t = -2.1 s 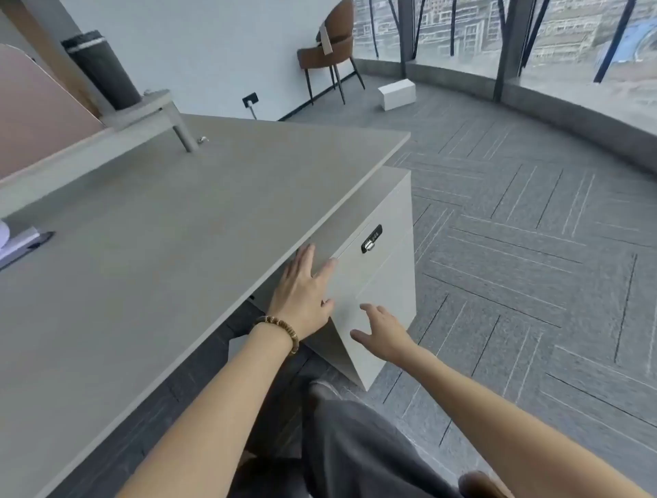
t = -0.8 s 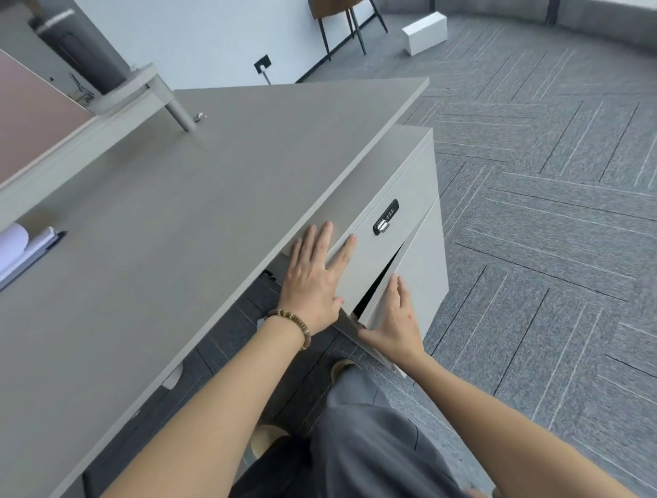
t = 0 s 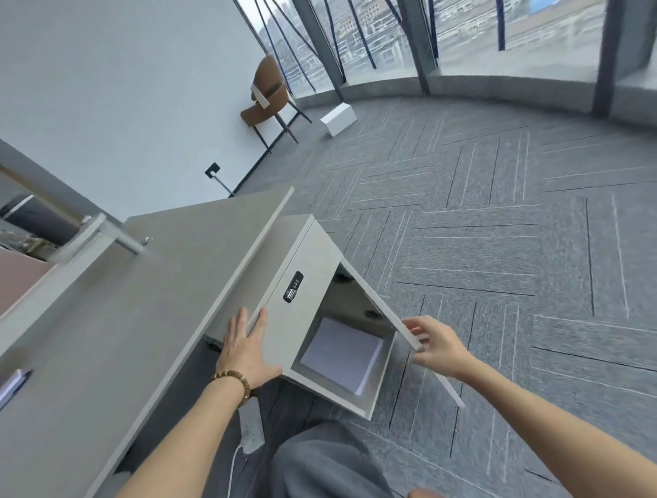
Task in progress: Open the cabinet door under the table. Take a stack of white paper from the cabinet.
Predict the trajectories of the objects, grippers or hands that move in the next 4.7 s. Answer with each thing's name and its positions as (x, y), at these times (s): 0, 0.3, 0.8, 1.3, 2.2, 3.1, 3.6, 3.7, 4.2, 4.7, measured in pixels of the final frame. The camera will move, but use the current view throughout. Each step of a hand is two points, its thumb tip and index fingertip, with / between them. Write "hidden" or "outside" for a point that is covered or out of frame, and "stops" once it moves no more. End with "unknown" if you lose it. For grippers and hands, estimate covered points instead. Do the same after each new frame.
light gray cabinet door: (403, 334) (418, 311) (414, 295) (446, 280) stops
stack of white paper: (342, 354) (342, 354) (342, 354) (342, 354) (342, 354) (341, 348) (343, 348) (348, 349) (375, 368) (373, 367)
left hand: (281, 365)/(260, 303) (285, 358)/(259, 303) (297, 344)/(273, 312) (331, 352)/(322, 333) (359, 372)/(342, 359) (360, 368)/(336, 382) (366, 372)/(340, 380) (373, 376)/(346, 381) (393, 398)/(377, 407) (385, 393)/(380, 390)
right hand: (416, 360)/(402, 330) (437, 309)/(435, 294) (404, 289)/(420, 252) (368, 311)/(375, 297) (369, 346)/(374, 334) (370, 341)/(377, 338) (375, 342)/(376, 338) (380, 344)/(381, 337) (421, 377)/(421, 373) (397, 370)/(401, 359)

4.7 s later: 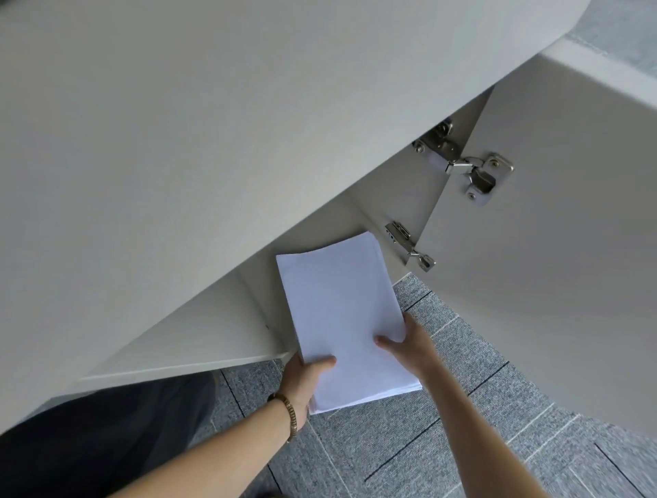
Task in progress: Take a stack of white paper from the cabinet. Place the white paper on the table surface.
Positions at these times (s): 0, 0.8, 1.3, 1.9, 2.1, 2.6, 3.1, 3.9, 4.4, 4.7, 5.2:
stack of white paper: (344, 322) outside hidden hidden hidden hidden hidden hidden hidden hidden hidden
left hand: (335, 365)/(330, 351) (304, 477)/(312, 409) unknown
right hand: (375, 341)/(390, 322) outside/(473, 424) unknown

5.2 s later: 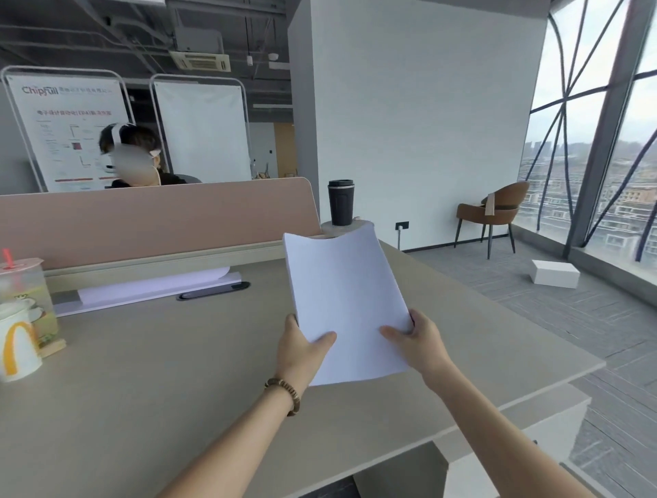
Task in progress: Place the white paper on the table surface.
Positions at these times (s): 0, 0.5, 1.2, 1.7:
stack of white paper: (347, 308) (393, 303) (403, 290) (402, 289)
left hand: (332, 333)/(312, 322) (383, 313)/(366, 310) (391, 297)/(377, 294) (391, 297)/(368, 298)
right hand: (384, 331)/(392, 328) (421, 309)/(423, 296) (429, 293)/(432, 283) (430, 291)/(437, 292)

